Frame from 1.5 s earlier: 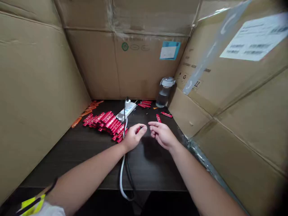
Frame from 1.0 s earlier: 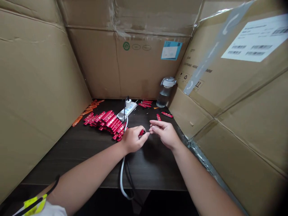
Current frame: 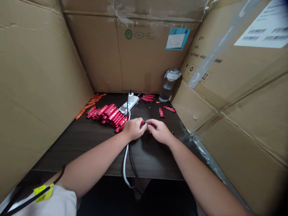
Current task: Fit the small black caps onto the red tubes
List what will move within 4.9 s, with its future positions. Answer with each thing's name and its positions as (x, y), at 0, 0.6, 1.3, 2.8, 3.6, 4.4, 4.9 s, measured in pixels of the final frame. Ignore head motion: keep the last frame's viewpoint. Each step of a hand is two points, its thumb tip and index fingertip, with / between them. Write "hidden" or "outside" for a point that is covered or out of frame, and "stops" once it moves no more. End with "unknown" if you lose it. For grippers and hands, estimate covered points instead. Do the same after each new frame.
red tube: (142, 123) (133, 116) (141, 130) (141, 128) (124, 106) hidden hidden
left hand: (145, 124)/(141, 126) (139, 113)/(135, 120) (145, 118)/(147, 131) (144, 116)/(146, 129) (127, 105)/(128, 105) (101, 106)/(98, 110) (133, 112)/(134, 112)
right hand: (147, 126)/(145, 123) (132, 140)/(128, 139) (150, 122)/(148, 121) (146, 126)/(146, 125) (150, 119)/(149, 116) (164, 113)/(163, 113) (160, 115)/(160, 114)

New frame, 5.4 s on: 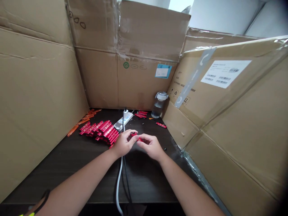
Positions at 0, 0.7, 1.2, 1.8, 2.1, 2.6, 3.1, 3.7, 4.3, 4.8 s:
red tube: (136, 137) (130, 137) (129, 137) (132, 142) (135, 144) (136, 140) stops
small black cap: hidden hidden hidden (141, 134) (140, 136) (138, 136) (139, 138) (138, 139) stops
left hand: (138, 136)/(138, 135) (136, 138)/(137, 138) (136, 138)/(136, 138) (139, 141)/(139, 142) (141, 144)/(140, 145) (141, 142)/(138, 145) (141, 143)/(141, 146) (141, 143)/(144, 143) (141, 143)/(143, 145) (141, 144)/(142, 147)
right hand: (137, 142)/(135, 139) (161, 124)/(160, 121) (161, 125)/(160, 122) (142, 132)/(141, 131) (142, 135)/(142, 134) (140, 138)/(140, 139) (142, 139)/(141, 141) (141, 140)/(141, 143) stops

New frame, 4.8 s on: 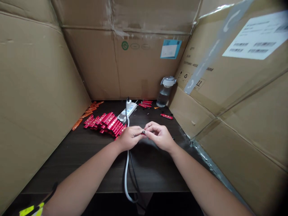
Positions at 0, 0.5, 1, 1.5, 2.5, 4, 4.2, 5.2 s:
red tube: (143, 134) (139, 128) (140, 129) (144, 133) (145, 133) (144, 143) stops
small black cap: (144, 131) (141, 126) (144, 127) (146, 128) hidden hidden hidden hidden
small black cap: (162, 135) (162, 135) (159, 131) (151, 128) (147, 128) hidden hidden hidden
left hand: (147, 136)/(148, 138) (142, 129)/(143, 131) (144, 130)/(145, 132) (149, 131)/(149, 132) (150, 133)/(152, 133) (152, 147)/(144, 148) (153, 148)/(147, 147) (154, 147)/(148, 144)
right hand: (145, 132)/(146, 135) (165, 130)/(164, 128) (161, 132)/(159, 132) (152, 131)/(149, 125) (148, 131)/(148, 129) (147, 111)/(145, 108) (145, 110)/(143, 108) (144, 112)/(143, 111)

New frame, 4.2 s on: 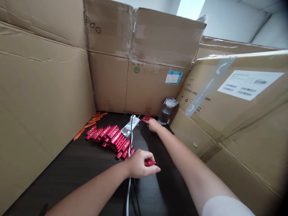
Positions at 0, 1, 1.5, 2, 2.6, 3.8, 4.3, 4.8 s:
red tube: (149, 163) (150, 162) (150, 162) (145, 156) (145, 155) (146, 153) (147, 155) (146, 156)
left hand: (159, 170)/(152, 168) (161, 168)/(153, 165) (160, 169)/(153, 165) (151, 144)/(151, 154) (150, 142)/(153, 155) (150, 142)/(151, 153) (151, 143)/(152, 155) (152, 144)/(153, 156)
right hand: (148, 126)/(145, 124) (147, 128)/(145, 127) (147, 126)/(146, 126) (157, 140)/(156, 138) (155, 150)/(153, 147) (154, 150)/(149, 146) (155, 152)/(149, 151) (155, 154)/(150, 156)

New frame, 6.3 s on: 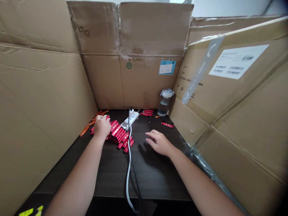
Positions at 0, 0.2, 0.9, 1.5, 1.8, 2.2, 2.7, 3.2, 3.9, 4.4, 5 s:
red tube: (167, 125) (167, 125) (165, 126) (154, 131) (143, 135) (139, 136) (137, 135) (135, 136) (137, 140) stops
small black cap: hidden hidden hidden hidden hidden hidden (160, 123) (147, 137) (148, 142) stops
left hand: (109, 118)/(108, 116) (106, 123)/(105, 122) (107, 119)/(106, 120) (146, 136)/(146, 132) (145, 135)/(147, 135) (145, 136)/(145, 136) (142, 135)/(144, 135) (143, 134)/(145, 133) (143, 138)/(146, 138) stops
right hand: (147, 140)/(144, 135) (148, 140)/(145, 135) (169, 129)/(167, 128) (153, 134)/(152, 132) (147, 139)/(145, 137) (169, 126)/(165, 125) (161, 125)/(158, 123) (148, 138)/(146, 135) (147, 139)/(145, 137) (146, 139)/(146, 141) (146, 139)/(146, 140)

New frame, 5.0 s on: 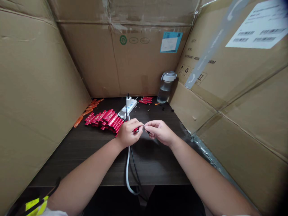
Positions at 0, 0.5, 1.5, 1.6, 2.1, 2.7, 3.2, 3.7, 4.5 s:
red tube: (136, 130) (136, 129) (143, 125) (143, 125) (143, 124) (144, 125) (145, 125) (145, 127) (146, 128)
small black cap: (148, 131) (149, 124) (146, 124) (146, 124) (146, 123) (146, 123) (147, 123) (147, 125) (148, 128)
left hand: (142, 127)/(145, 128) (140, 127)/(141, 124) (149, 129)/(150, 124) (148, 128)/(150, 123) (147, 127)/(149, 122) (148, 128)/(148, 123) (149, 128)/(148, 124) (147, 130)/(149, 126) (146, 131)/(151, 126)
right hand: (146, 128)/(145, 129) (149, 123)/(147, 120) (150, 123)/(148, 123) (150, 124)/(149, 125) (149, 124)/(148, 125) (149, 123)/(148, 125) (149, 123)/(148, 125) (150, 127)/(148, 128) (152, 132)/(150, 130)

